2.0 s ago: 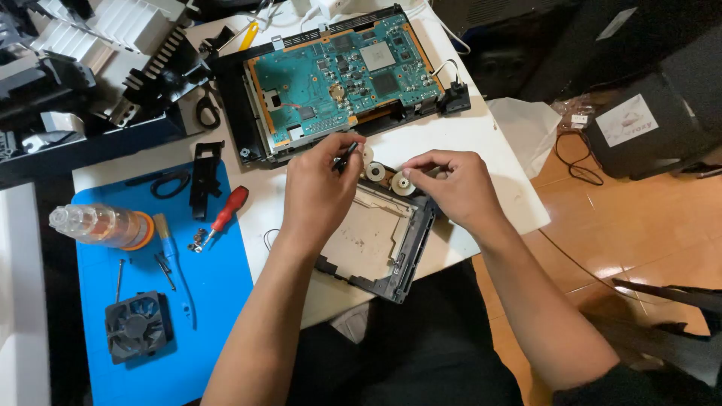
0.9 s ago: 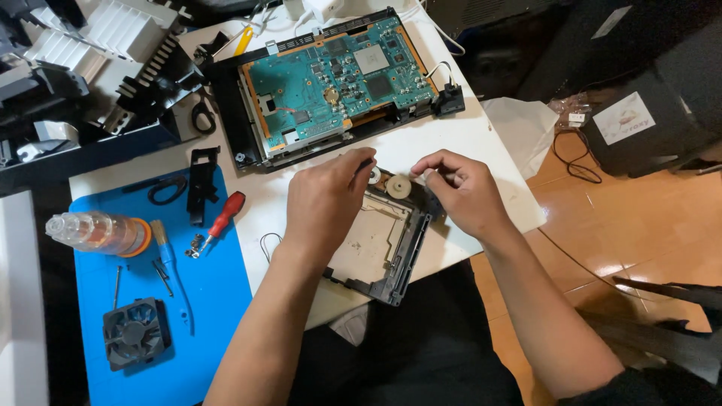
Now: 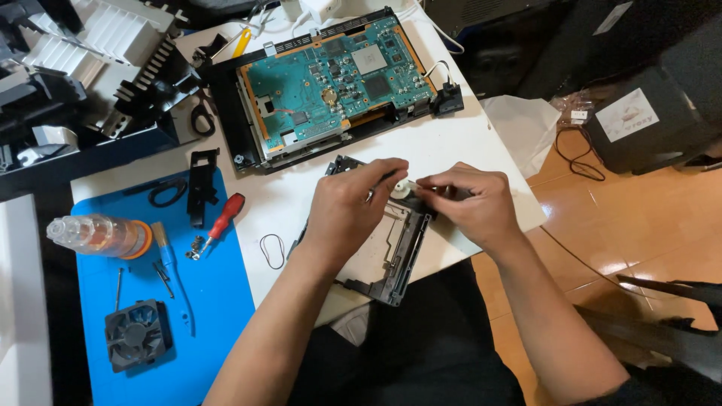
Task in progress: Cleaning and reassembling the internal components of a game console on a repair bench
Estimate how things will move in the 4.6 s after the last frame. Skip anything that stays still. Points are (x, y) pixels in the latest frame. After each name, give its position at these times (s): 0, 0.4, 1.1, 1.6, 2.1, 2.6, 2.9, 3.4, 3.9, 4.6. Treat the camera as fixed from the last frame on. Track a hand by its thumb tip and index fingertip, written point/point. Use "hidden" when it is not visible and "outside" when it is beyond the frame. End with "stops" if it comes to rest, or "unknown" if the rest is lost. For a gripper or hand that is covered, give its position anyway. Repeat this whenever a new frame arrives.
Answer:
thin metal screwdriver: (371, 194) (366, 189) (365, 188) (367, 184) (367, 184) hidden hidden hidden hidden (378, 178)
left hand: (398, 172)/(409, 162) (389, 166)/(396, 159) (387, 170)/(395, 162) (388, 171)/(394, 162) (388, 171)/(394, 161) (400, 203)/(395, 175) (400, 201)/(392, 174) (415, 207)/(411, 182) (412, 204)/(407, 184) (393, 180)/(399, 174)
right hand: (417, 192)/(419, 183) (416, 196)/(412, 202) (418, 201)/(416, 206) (422, 201)/(418, 202) (417, 204)/(419, 206) (419, 205)/(418, 205) (421, 195)/(418, 191) (433, 177)/(435, 171) (417, 196)/(415, 191) (417, 190)/(413, 182)

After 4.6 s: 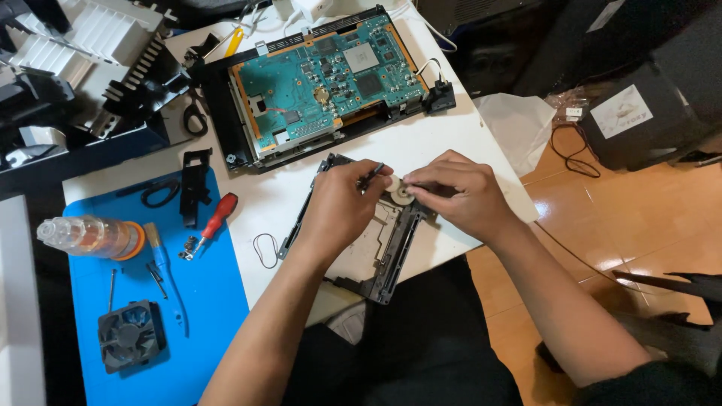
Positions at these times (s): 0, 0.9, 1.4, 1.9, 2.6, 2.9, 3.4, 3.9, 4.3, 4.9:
thin metal screwdriver: (370, 176) (369, 185) (361, 174) (314, 160) (318, 166) (318, 167) (324, 169) hidden hidden hidden
left hand: (384, 178)/(391, 172) (379, 178)/(387, 167) (380, 174)/(384, 166) (334, 172)/(326, 157) (333, 173)/(330, 159) (332, 171)/(328, 157) (342, 173)/(338, 153) (358, 181)/(355, 160) (357, 175)/(356, 162) (375, 207)/(355, 155)
right hand: (409, 187)/(405, 180) (419, 185)/(402, 180) (427, 180)/(406, 172) (403, 208)/(396, 181) (415, 182)/(403, 173) (420, 179)/(411, 173) (406, 186)/(401, 172) (385, 198)/(382, 170) (384, 176)/(377, 160) (403, 162)/(399, 154)

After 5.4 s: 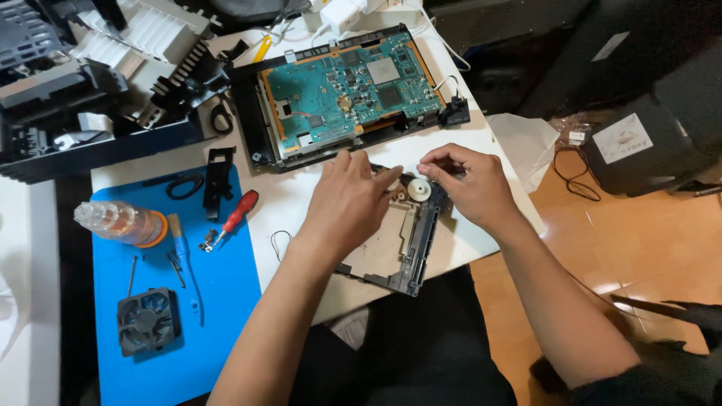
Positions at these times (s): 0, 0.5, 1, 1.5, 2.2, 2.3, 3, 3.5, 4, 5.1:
black disc drive frame: (378, 239) (372, 235) (370, 237) (365, 229) (374, 223) (376, 224) (367, 232) stops
large white gear: (419, 189) hidden hidden hidden (412, 184) (415, 184) (354, 185) (285, 205) (262, 183) hidden
small motor board with pulley: (394, 189) (389, 182) (275, 203) (272, 197) stops
beige plastic slider bar: (400, 208) (400, 208) (400, 208) (400, 208) (400, 208) (400, 208) (400, 208) (384, 202) (370, 197) (382, 147)
left hand: (393, 191)/(399, 172) (382, 186)/(384, 167) (283, 216)/(274, 191) (273, 204)/(260, 183) (261, 194)/(268, 202) (265, 195)/(268, 198) (275, 202)/(275, 192) (299, 213)/(293, 197) (268, 193)/(253, 181) (263, 191)/(277, 183)
right hand: (422, 169)/(422, 162) (406, 167)/(406, 160) (316, 205)/(317, 200) (326, 171)/(324, 167) (414, 200)/(416, 177) (415, 201)/(416, 175) (364, 201)/(358, 173) (305, 215)/(299, 204) (381, 202)/(385, 193) (397, 159)/(401, 147)

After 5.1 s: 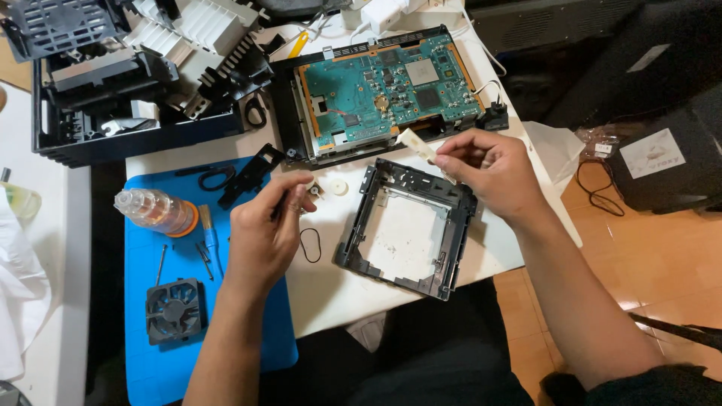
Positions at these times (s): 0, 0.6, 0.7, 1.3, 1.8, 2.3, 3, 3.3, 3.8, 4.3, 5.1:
black disc drive frame: (406, 229) (406, 229) (406, 229) (404, 231) (413, 224) (405, 223) (406, 226) (404, 227) (428, 222) (415, 235) (400, 237)
beige plastic slider bar: (422, 149) (330, 208) (329, 198) (290, 181) stops
thin metal screwdriver: hidden hidden hidden hidden hidden hidden hidden hidden (271, 168) (219, 227) (230, 234)
left hand: (300, 187)/(315, 179) (330, 211)/(333, 198) (319, 202)/(321, 189) (276, 193)/(280, 182) (300, 209)/(328, 195) (339, 222)/(344, 196) (341, 230)/(346, 213) (309, 211)/(335, 187) (275, 179)/(268, 153) (227, 224)/(223, 211) (166, 261)/(161, 250)
right hand: (436, 163)/(440, 150) (350, 213)/(347, 205) (361, 200)/(357, 194) (432, 207)/(426, 164) (440, 205)/(432, 161) (469, 175)/(440, 147) (465, 217)/(454, 155) (472, 220)/(466, 177) (490, 200)/(472, 160) (477, 206)/(459, 170) (459, 202)/(449, 177)

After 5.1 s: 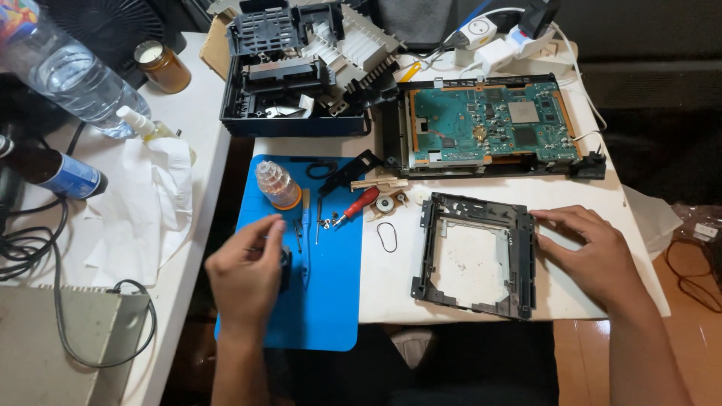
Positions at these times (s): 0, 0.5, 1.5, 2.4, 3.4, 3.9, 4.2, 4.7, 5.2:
small spray bottle: (147, 127) (147, 127) (147, 127) (147, 127) (147, 127) (147, 127) (147, 127) (147, 127) (162, 138)
left hand: (280, 225)/(278, 216) (413, 254)/(414, 244) (412, 255)/(416, 245) (408, 251)/(411, 229) (403, 254)/(410, 230) (403, 253)/(410, 233) (399, 245)/(408, 236) (134, 178)/(135, 169) (182, 143)/(164, 146)
right hand: (538, 238)/(532, 212) (539, 239)/(535, 231) (542, 241)/(534, 232) (463, 257)/(449, 237) (418, 278)/(411, 251) (417, 278)/(412, 251) (416, 278)/(411, 251) (413, 285)/(400, 247) (415, 283)/(407, 253)

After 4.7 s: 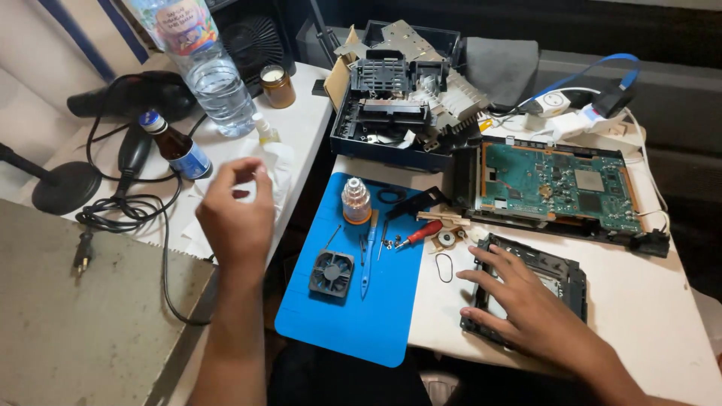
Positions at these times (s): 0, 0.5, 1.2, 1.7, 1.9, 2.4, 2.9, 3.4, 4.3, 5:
black disc drive frame: (527, 293) (533, 294) (536, 297) (536, 299) (536, 299) (534, 298) (549, 298) stops
small spray bottle: (267, 135) (268, 144) (259, 158) (479, 263) (484, 268) (479, 256) hidden hidden hidden hidden
left hand: (258, 171)/(260, 164) (283, 151)/(266, 151) (276, 138)/(245, 143) (497, 283)/(500, 223) (503, 295)/(501, 229) (499, 270)/(490, 221) (522, 267)/(560, 236) (534, 264)/(572, 242) (475, 243)/(521, 234) (443, 288)/(487, 270)
right hand: (467, 316)/(457, 278) (468, 315)/(462, 286) (472, 316)/(467, 289) (539, 268)/(535, 246) (619, 256)/(597, 251) (585, 267)/(562, 256) (640, 257)/(623, 247) (659, 258)/(641, 246) (647, 257)/(628, 247) (644, 255)/(621, 250)

